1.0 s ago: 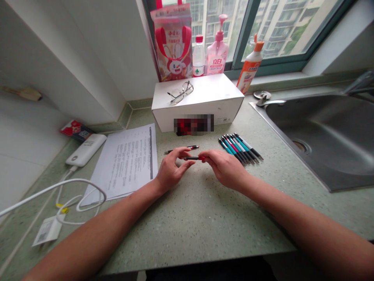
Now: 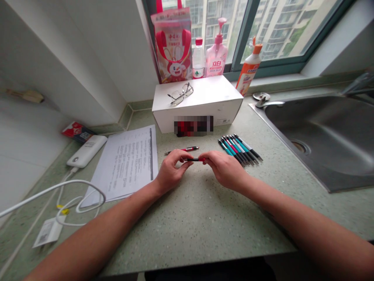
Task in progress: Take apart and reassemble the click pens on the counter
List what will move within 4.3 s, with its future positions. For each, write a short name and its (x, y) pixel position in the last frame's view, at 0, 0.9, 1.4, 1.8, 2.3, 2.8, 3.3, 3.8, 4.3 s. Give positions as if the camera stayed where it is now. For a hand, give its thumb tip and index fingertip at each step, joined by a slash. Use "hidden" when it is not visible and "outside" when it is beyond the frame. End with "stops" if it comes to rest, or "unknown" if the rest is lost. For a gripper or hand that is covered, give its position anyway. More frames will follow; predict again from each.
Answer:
red click pen: (200, 159) (202, 160) (203, 155) (205, 156) (207, 155) (206, 154) (221, 147) stops
left hand: (192, 161)/(191, 158) (191, 160)/(191, 160) (191, 161)/(191, 160) (192, 165)/(194, 165) (192, 166)/(195, 167) (194, 166)/(195, 167) (190, 160)/(193, 156) (179, 154)/(182, 149) (185, 156)/(186, 149)
right hand: (207, 161)/(199, 160) (205, 161)/(199, 161) (207, 151)/(210, 149) (210, 149)/(210, 130) (211, 149)/(212, 128) (210, 150)/(214, 127) (216, 150)/(216, 138) (226, 150)/(221, 143) (205, 159)/(200, 153)

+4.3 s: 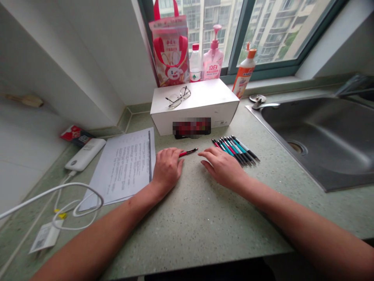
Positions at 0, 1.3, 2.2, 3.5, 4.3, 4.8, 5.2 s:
red click pen: (183, 154) (196, 160) (197, 161) (197, 161) (197, 161) (199, 161) (204, 160)
left hand: (183, 159)/(184, 151) (190, 163)/(190, 160) (192, 165)/(191, 161) (192, 163)/(190, 164) (192, 163)/(190, 164) (191, 163)/(190, 165) (189, 160)/(189, 164)
right hand: (203, 161)/(198, 155) (200, 162)/(198, 161) (200, 164)/(200, 163) (199, 163)/(199, 162) (199, 163)/(200, 164) (200, 163)/(199, 159) (204, 159)/(203, 160)

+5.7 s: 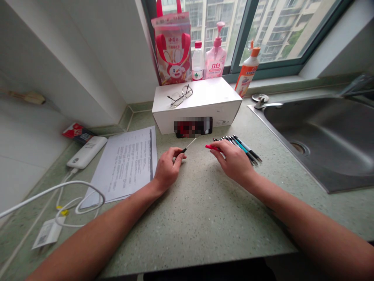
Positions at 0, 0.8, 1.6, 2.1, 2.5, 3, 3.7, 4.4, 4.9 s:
red click pen: (211, 147) (205, 158) (202, 163) stops
black pen grip section: (183, 151) (184, 154) (189, 157) (188, 157) (192, 160) (190, 157) (191, 158) (195, 166) (197, 164)
thin white ink refill: (191, 143) (196, 149) (198, 157) (203, 155) (205, 167) (204, 166) (203, 174) stops
left hand: (183, 154)/(183, 153) (184, 157)/(184, 155) (190, 161)/(192, 159) (189, 160)/(190, 158) (186, 160)/(194, 161) (192, 165)/(193, 165) (190, 165)/(193, 165) (196, 170)/(197, 164) (194, 166)/(195, 163)
right hand: (211, 150)/(209, 148) (207, 158)/(203, 158) (204, 159)/(200, 158) (212, 153)/(210, 156) (213, 164)/(212, 167) (214, 163)/(212, 166) (214, 169)/(217, 170) (200, 167)/(199, 166) (201, 164)/(201, 165)

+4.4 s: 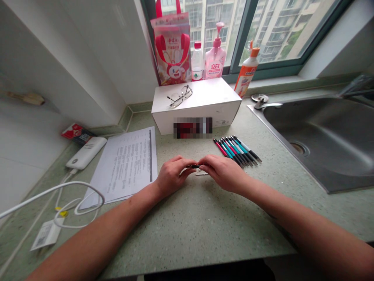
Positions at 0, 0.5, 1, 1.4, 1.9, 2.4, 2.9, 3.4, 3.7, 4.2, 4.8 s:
black pen grip section: (195, 166) (197, 164) (197, 161) (196, 164) (197, 164) (200, 164) (203, 164) (200, 181) (202, 169) (203, 164) (198, 165)
left hand: (196, 170)/(197, 164) (194, 166)/(195, 164) (192, 165)/(193, 162) (194, 167)/(196, 163) (195, 168)/(196, 164) (193, 166)/(197, 163) (189, 162)/(193, 160) (187, 165)/(190, 164) (190, 163)/(191, 163) (194, 166)/(194, 165) (194, 168)/(194, 167)
right hand: (200, 167)/(199, 166) (201, 165)/(201, 165) (197, 166)/(198, 162) (199, 165)/(198, 164) (199, 165)/(199, 166) (197, 168)/(199, 165) (201, 168)/(202, 165) (200, 184)/(196, 180) (201, 172)/(200, 169) (200, 167)/(201, 166) (199, 165)/(199, 169)

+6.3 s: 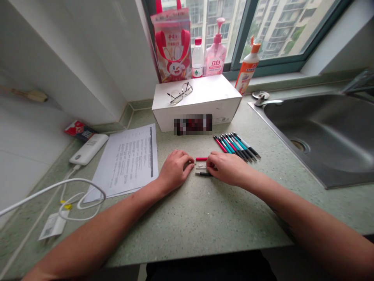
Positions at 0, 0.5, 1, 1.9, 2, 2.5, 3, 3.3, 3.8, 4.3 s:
red click pen: (202, 159) (202, 159) (203, 158) (202, 162) (202, 161) (207, 147) (208, 146) (207, 146) (202, 153) (208, 146)
thin white ink refill: (202, 168) (199, 166) (202, 167) (202, 167) (202, 167) (204, 168) (193, 147) (195, 148) (194, 154) (201, 140)
left hand: (193, 164)/(194, 163) (194, 166)/(193, 167) (198, 166)/(201, 162) (195, 161)/(193, 163) (196, 161)/(193, 162) (196, 168)/(195, 168) (182, 153)/(183, 153) (183, 153)/(186, 152) (188, 156)/(190, 157) (204, 179)/(204, 171)
right hand: (208, 166)/(210, 169) (205, 164)/(207, 168) (203, 157)/(202, 154) (205, 160)/(205, 161) (204, 160)/(205, 161) (208, 152)/(204, 147) (212, 148)/(207, 147) (212, 149)/(206, 149) (207, 155)/(200, 155) (209, 153)/(201, 141)

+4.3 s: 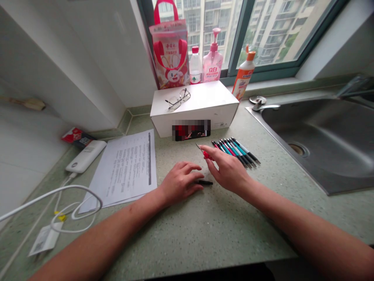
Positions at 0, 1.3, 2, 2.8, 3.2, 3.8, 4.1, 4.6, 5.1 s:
red click pen: (206, 155) (202, 157) (199, 164) stops
black pen grip section: (204, 182) (181, 156) (191, 163) stops
thin white ink refill: (200, 148) (193, 156) hidden hidden hidden hidden hidden hidden hidden
left hand: (203, 187)/(203, 178) (178, 159)/(182, 155) (186, 163)/(189, 161) (188, 166)/(189, 163) (189, 165)/(189, 163) (189, 166)/(190, 163) (189, 165)/(189, 161) (188, 165)/(188, 162) (188, 166)/(189, 166)
right hand: (208, 160)/(200, 148) (210, 161)/(199, 156) (200, 167)/(198, 164) (203, 164)/(198, 164) stops

